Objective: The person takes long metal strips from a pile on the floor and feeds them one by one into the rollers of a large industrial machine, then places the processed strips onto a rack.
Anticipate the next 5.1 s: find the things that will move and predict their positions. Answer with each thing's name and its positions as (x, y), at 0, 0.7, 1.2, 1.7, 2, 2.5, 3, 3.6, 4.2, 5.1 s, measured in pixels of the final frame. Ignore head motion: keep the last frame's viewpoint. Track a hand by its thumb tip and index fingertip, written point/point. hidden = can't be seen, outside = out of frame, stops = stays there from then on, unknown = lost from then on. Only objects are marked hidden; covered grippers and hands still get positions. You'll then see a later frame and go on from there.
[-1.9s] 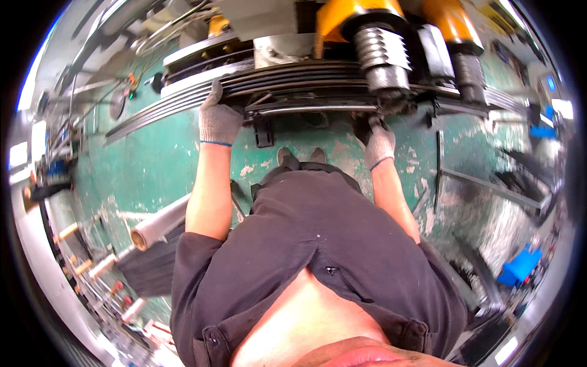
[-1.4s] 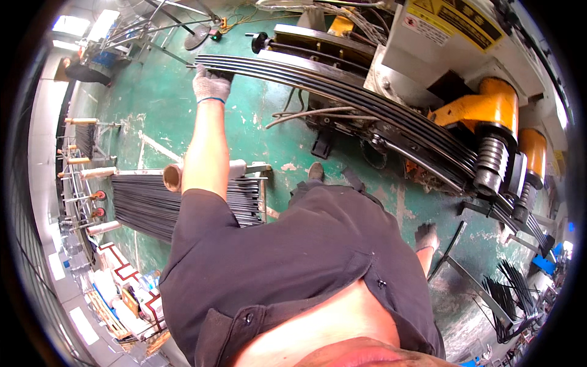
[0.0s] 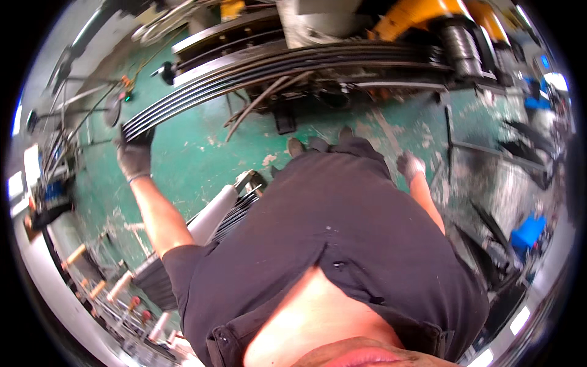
bundle of long dark metal strips: (339, 55) (394, 85) (402, 59) (430, 48) (448, 49) (449, 52) (478, 67) (486, 69) stops
left hand: (119, 137)/(129, 119) (316, 117)/(308, 107) (336, 82)/(330, 74) (295, 69)/(304, 61) (268, 71)/(280, 54) (240, 7)/outside unknown
right hand: (408, 150)/(402, 153) (425, 121)/(425, 125) (428, 125)/(425, 128) (455, 102)/(451, 96) (469, 73)/(463, 69) (467, 62)/(457, 55) (482, 58)/(476, 52) (474, 48)/(466, 38) (477, 52)/(476, 45) (477, 50)/(471, 42)

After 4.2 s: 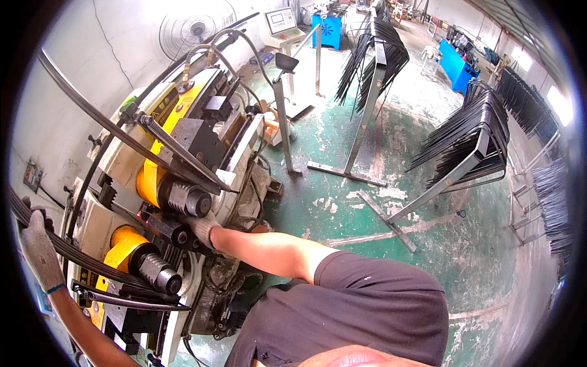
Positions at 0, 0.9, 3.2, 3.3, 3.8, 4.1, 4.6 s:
bundle of long dark metal strips: (188, 228) (187, 227) (335, 180) (377, 142) (387, 58) (390, 59) (370, 42)
left hand: (35, 210)/(37, 214) (32, 231)/(39, 241) (195, 322)/(189, 309) (259, 275)/(255, 264) (355, 152)/(354, 149) (348, 144)/(343, 144) (346, 158)/(344, 158)
right hand: (179, 219)/(178, 208) (178, 216)/(178, 208) (323, 160)/(324, 162) (364, 125)/(364, 129) (386, 58)/(387, 58) (380, 51)/(380, 52) (371, 47)/(373, 48)

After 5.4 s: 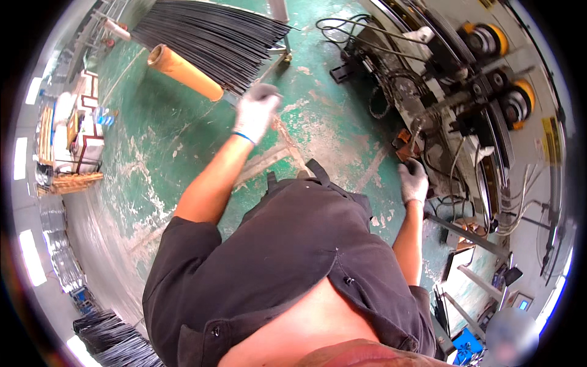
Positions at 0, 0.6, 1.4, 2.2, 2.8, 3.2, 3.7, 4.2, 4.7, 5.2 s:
bundle of long dark metal strips: hidden hidden (188, 18) (197, 30) (187, 17) (228, 33) (363, 3) (434, 22) (450, 11) (454, 24)
left hand: (279, 98)/(277, 94) (154, 52)/(154, 54) (156, 48)/(156, 49) (186, 51)/(186, 45) (218, 59)/(222, 60) (249, 60)/(250, 60) outside outside outside outside
right hand: (403, 166)/(410, 160) (254, 79)/(264, 63) (240, 73)/(246, 70) (239, 57)/(244, 63) (266, 63)/(283, 64) (371, 177)/(375, 180) (430, 137)/(432, 130) (480, 128)/(476, 125) (463, 81)/(465, 83) (466, 86)/(465, 89)

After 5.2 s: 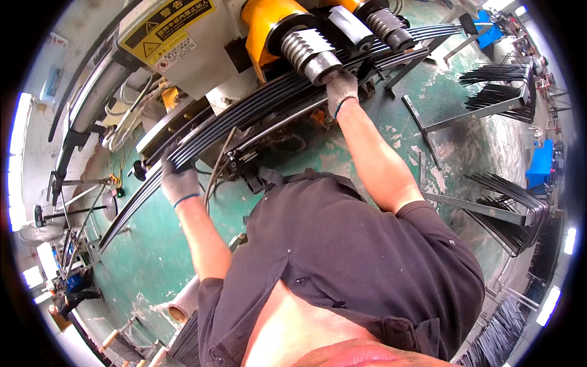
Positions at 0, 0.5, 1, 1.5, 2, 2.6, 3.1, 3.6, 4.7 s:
bundle of long dark metal strips: (280, 92) (276, 96) (254, 106) (231, 122) (220, 127) (215, 132) (264, 104) (303, 109) (305, 77)
left hand: (163, 157)/(168, 146) (151, 176)/(155, 163) (189, 144)/(200, 131) (115, 242)/(117, 229) (112, 240)/(118, 230) (114, 232)/(119, 220) (113, 233)/(118, 222) (139, 227)/(148, 220) (238, 137)/(245, 132)
right hand: (328, 72)/(325, 70) (358, 108)/(348, 114) (338, 107)/(334, 110) (372, 149)/(367, 154) (354, 161)/(354, 164) (350, 166)/(350, 170) (345, 161)/(347, 166) (352, 148)/(352, 153) (363, 128)/(362, 132)

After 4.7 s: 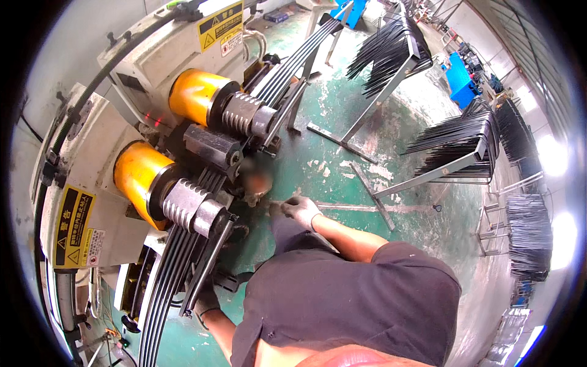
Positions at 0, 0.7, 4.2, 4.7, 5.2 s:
bundle of long dark metal strips: (211, 179) (205, 178) (197, 197) (197, 199) (205, 183)
left hand: (188, 275)/(191, 265) (153, 330)/(147, 320) unknown
right hand: (284, 206)/(285, 208) (250, 167)/(241, 164) (222, 154)/(217, 148) (222, 155)/(218, 148) (220, 151)/(215, 147)

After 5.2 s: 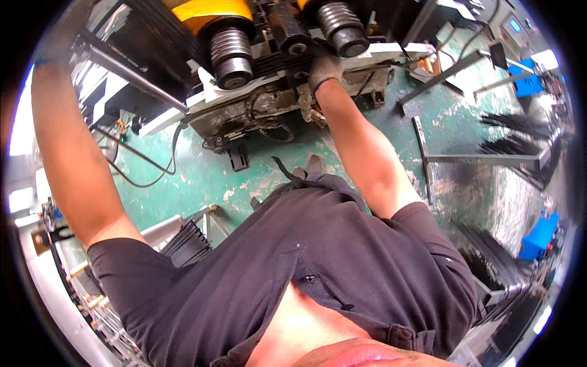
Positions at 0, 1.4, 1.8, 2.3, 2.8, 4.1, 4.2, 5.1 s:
bundle of long dark metal strips: (275, 64) (542, 151) hidden hidden hidden hidden hidden hidden
bundle of long dark metal strips: hidden hidden hidden hidden hidden (209, 284) (208, 284) (199, 295)
right hand: (307, 49)/(307, 44) (546, 160)/(545, 162) (508, 168)/(514, 171) (374, 193)/(373, 184) (269, 270)/(257, 258) (229, 273)/(230, 266) (229, 275)/(230, 269) (248, 272)/(250, 257)

